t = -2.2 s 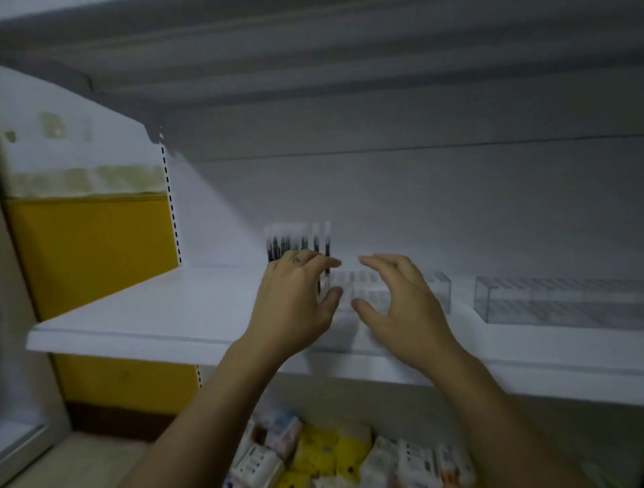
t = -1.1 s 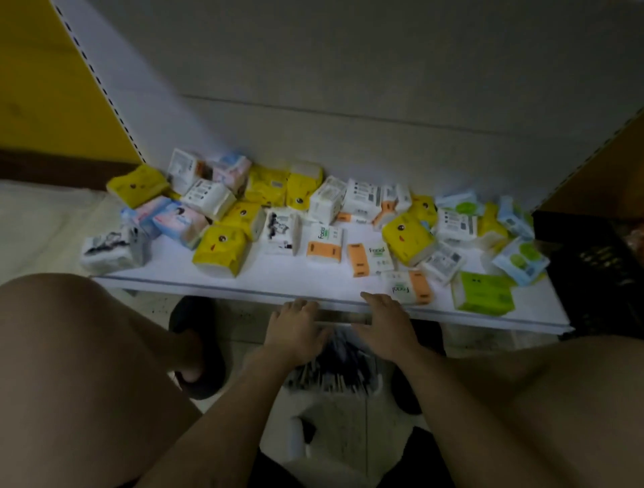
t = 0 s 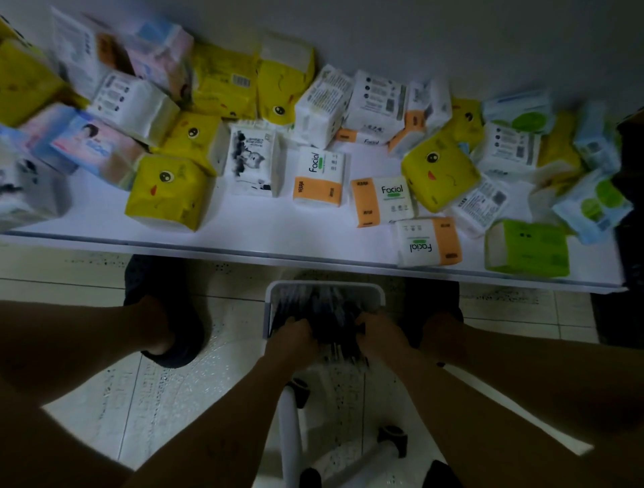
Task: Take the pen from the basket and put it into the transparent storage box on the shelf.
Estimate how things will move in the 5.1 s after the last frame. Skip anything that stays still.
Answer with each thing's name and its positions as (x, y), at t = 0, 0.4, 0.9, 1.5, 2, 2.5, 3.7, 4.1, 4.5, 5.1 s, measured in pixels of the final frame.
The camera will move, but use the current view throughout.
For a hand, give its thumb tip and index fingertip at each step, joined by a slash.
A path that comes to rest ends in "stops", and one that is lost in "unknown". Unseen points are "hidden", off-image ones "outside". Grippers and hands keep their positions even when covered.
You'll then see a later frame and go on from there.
black pen with clear cap: hidden hidden hidden (310, 291) (283, 132) hidden hidden hidden hidden hidden
black pen with clear cap: hidden hidden hidden (361, 283) (407, 165) hidden hidden hidden hidden hidden
left hand: (312, 338)/(309, 346) (306, 339)/(306, 351) (311, 334)/(308, 339) (293, 318)/(304, 334) (251, 193)/(274, 229) unknown
right hand: (359, 333)/(357, 330) (360, 330)/(358, 330) (365, 319)/(357, 322) (376, 304)/(370, 323) (400, 249)/(400, 233) unknown

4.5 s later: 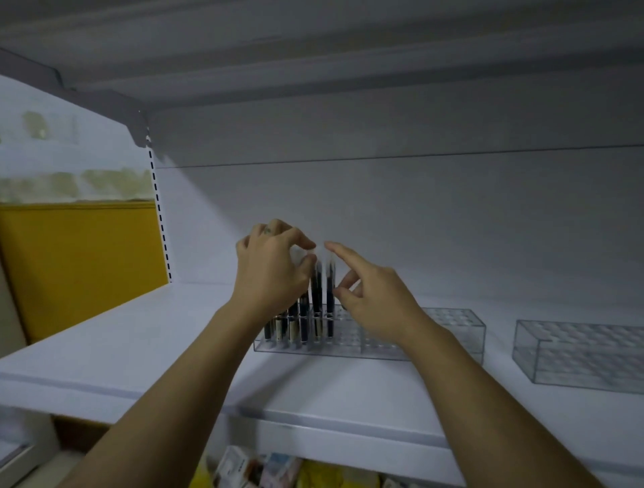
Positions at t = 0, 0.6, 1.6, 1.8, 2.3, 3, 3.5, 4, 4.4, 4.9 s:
left hand: (315, 250)/(312, 241) (318, 287)/(315, 248) outside outside outside outside outside outside outside outside
right hand: (334, 284)/(324, 236) (341, 308)/(343, 246) outside outside outside outside outside outside outside outside

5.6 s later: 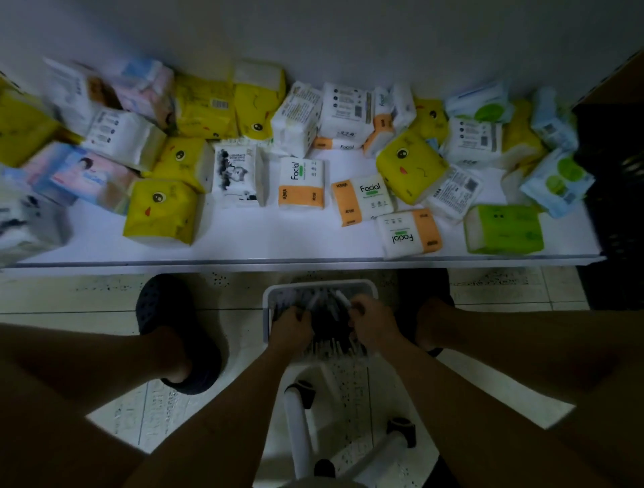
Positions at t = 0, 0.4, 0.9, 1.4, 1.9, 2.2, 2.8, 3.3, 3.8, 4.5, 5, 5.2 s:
black pen with clear cap: (306, 309) (299, 294) (266, 222) hidden hidden hidden hidden hidden hidden hidden hidden hidden
black pen with clear cap: (349, 305) (346, 290) (340, 252) hidden hidden hidden hidden hidden hidden hidden hidden hidden
left hand: (306, 314)/(307, 323) (298, 293)/(303, 298) (272, 223)/(284, 202) unknown
right hand: (351, 310)/(346, 313) (341, 294)/(336, 304) (315, 221)/(314, 210) unknown

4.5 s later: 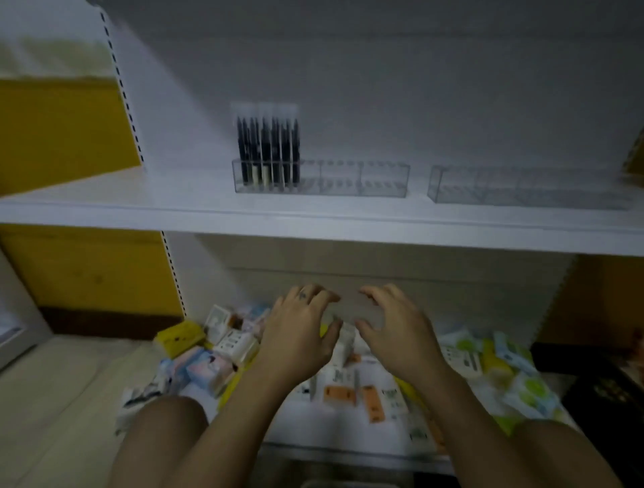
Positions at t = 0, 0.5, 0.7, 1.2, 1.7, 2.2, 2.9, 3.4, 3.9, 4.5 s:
black pen with clear cap: hidden hidden hidden hidden hidden hidden outside (336, 415) (335, 305) (328, 217)
black pen with cream end: hidden hidden hidden hidden hidden hidden outside (364, 416) (370, 314) (360, 234)
left hand: (341, 319)/(337, 299) (351, 433)/(341, 402) outside/(339, 465) outside outside outside outside (332, 418)/(345, 422) (338, 301)/(340, 311) (328, 168)/(332, 167)
right hand: (356, 314)/(357, 285) (365, 440)/(370, 406) outside/(365, 486) outside outside outside outside (365, 426)/(355, 410) (371, 325)/(360, 327) (348, 210)/(349, 214)

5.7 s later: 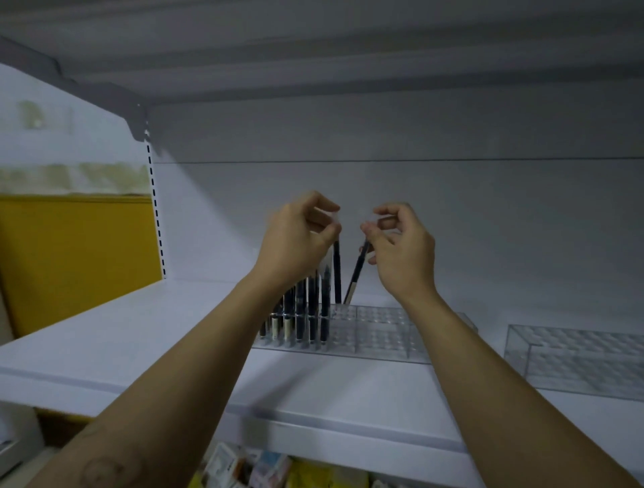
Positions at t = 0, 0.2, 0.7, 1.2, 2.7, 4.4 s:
black pen with clear cap: (337, 264) (335, 264) (336, 269) (339, 292) stops
black pen with cream end: (359, 264) (365, 265) (351, 289) stops
left hand: (340, 221)/(340, 209) (335, 218)/(333, 209) (340, 226)/(338, 216) (348, 249)/(347, 248) outside outside
right hand: (365, 221)/(374, 212) (371, 225)/(380, 216) (358, 278)/(346, 242) (367, 286)/(347, 241) outside outside

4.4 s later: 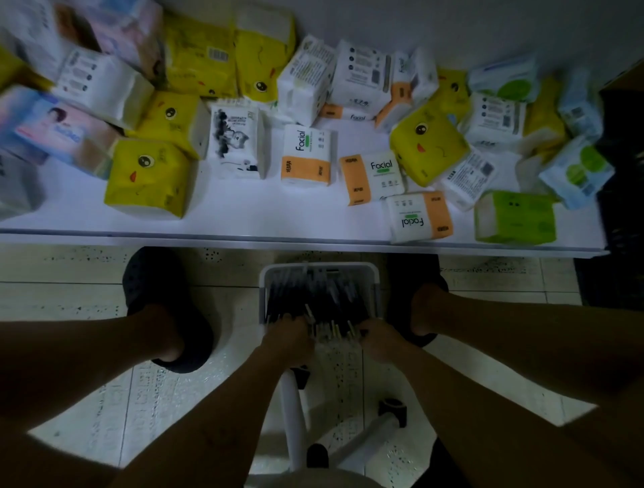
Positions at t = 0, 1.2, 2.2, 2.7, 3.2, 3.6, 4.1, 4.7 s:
black pen with cream end: hidden (294, 280) (230, 104) hidden hidden hidden hidden hidden
black pen with clear cap: hidden (360, 290) (354, 183) hidden hidden hidden hidden hidden
left hand: (311, 331)/(304, 322) (291, 312)/(307, 305) (220, 93)/(264, 110) unknown
right hand: (360, 337)/(360, 332) (359, 316)/(371, 326) (319, 152)/(332, 103) unknown

